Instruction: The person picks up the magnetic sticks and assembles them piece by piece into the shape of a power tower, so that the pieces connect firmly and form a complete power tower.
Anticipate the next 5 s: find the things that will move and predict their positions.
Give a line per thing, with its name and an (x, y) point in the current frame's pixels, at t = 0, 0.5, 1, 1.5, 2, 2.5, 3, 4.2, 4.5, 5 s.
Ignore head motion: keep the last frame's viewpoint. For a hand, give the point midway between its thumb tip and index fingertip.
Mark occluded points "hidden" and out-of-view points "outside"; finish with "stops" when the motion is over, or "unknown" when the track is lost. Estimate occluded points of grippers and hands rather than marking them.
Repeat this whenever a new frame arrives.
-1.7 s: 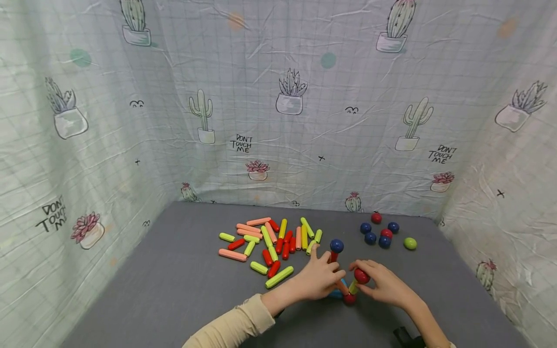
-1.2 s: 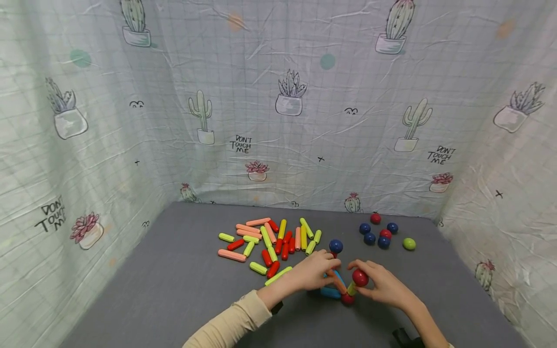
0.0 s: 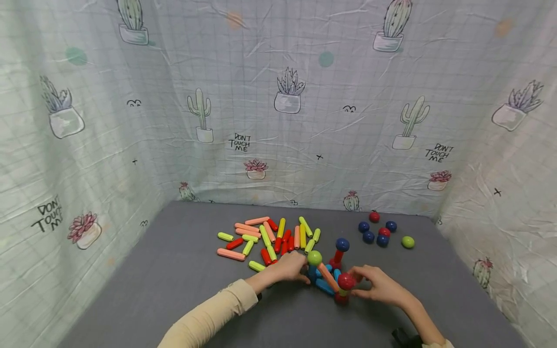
long lime-green stick: (277, 275) (277, 275) (283, 273) (316, 242) (340, 265) stops
left hand: (307, 278) (309, 255) (278, 279) (317, 243) (339, 262) (339, 264) (337, 266) (335, 267) (333, 265) (338, 266)
right hand: (347, 287) (346, 244) (346, 250) stops

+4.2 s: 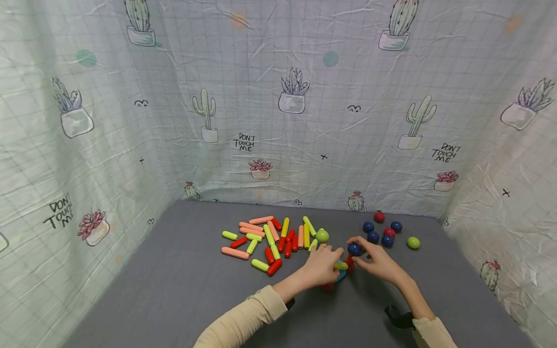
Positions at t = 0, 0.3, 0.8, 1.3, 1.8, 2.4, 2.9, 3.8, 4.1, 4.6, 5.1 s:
long lime-green stick: (340, 266) (341, 265) (344, 266) (341, 265) (341, 267) (322, 256) stops
left hand: (338, 265) (337, 263) (342, 265) (340, 262) (324, 287) (310, 256) (281, 244) (267, 242) stops
right hand: (348, 252) (349, 252) (350, 252) (351, 252) (353, 272) (335, 301) (347, 271) (349, 256) stops

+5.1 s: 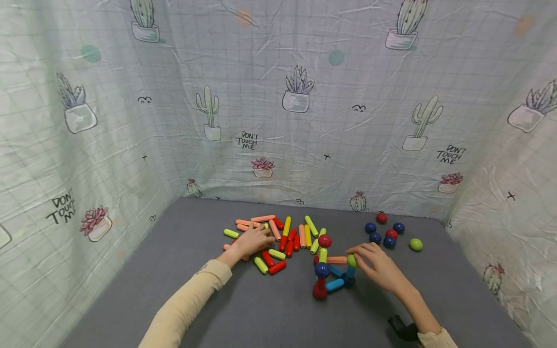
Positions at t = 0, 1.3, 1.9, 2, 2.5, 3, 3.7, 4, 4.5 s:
long lime-green stick: (265, 227) (309, 239) (340, 273) (339, 272) (341, 276) (340, 278) (340, 276) (336, 277) (326, 278)
left hand: (269, 245) (307, 236) (342, 270) (342, 270) (340, 270) (337, 273) (317, 296) (314, 289) (300, 283)
right hand: (349, 257) (349, 256) (349, 256) (349, 256) (349, 256) (347, 260) (350, 279) (350, 285) (361, 265)

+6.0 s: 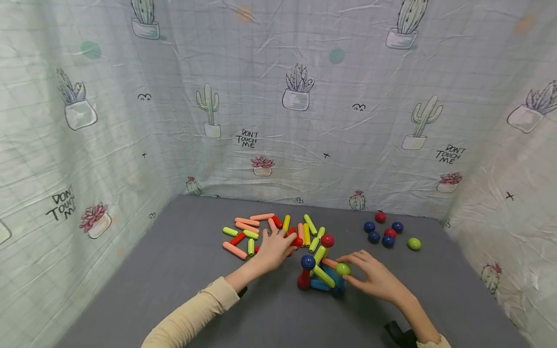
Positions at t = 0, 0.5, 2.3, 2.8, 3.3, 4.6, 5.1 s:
short red stick: (296, 242) (309, 251) (326, 264) stops
left hand: (296, 244) (310, 254) outside outside outside (312, 249) (315, 250)
right hand: (340, 272) (339, 271) (340, 270) (340, 270) (340, 270) (328, 239) (325, 241)

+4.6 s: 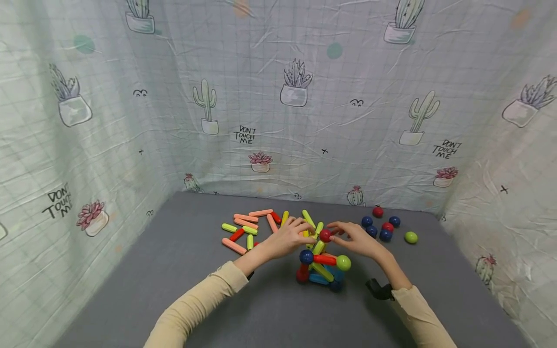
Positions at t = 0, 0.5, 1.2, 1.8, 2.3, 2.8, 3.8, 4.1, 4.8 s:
long lime-green stick: (319, 248) (319, 248) hidden hidden (329, 253) (327, 256) (327, 256) hidden hidden
long lime-green stick: (323, 272) (323, 272) (323, 272) (323, 272) (318, 266) (314, 260) hidden hidden hidden
short red stick: (325, 260) (325, 260) (325, 260) (325, 259) (316, 248) (316, 242) stops
short lime-green stick: (312, 238) (316, 238) (317, 245) (318, 245) (331, 243) (332, 248) stops
short red stick: hidden hidden hidden hidden hidden (290, 240) (297, 222) (326, 259) (327, 261)
left hand: (310, 244) (314, 246) (313, 246) (311, 260) (313, 233) (296, 239) (301, 228) (325, 259) (325, 264)
right hand: (327, 234) (324, 236) (322, 236) (323, 236) (342, 255) (340, 261) (339, 266) stops

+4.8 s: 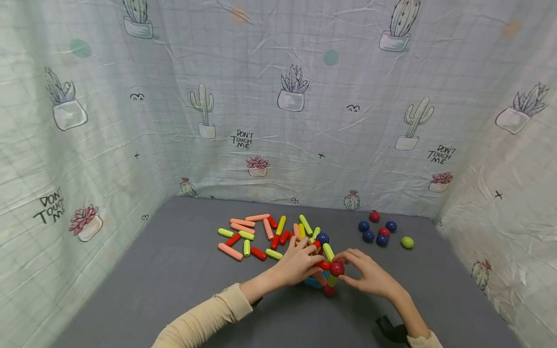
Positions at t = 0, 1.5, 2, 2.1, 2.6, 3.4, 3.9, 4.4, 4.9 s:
short red stick: (259, 253) (274, 239) (301, 244) stops
short lime-green stick: (274, 254) (274, 254) (275, 254) (275, 254) (275, 254) (324, 224) stops
left hand: (323, 268) (276, 243) (302, 246) (302, 245) (278, 254) (322, 224) (305, 225) (243, 245) (246, 249)

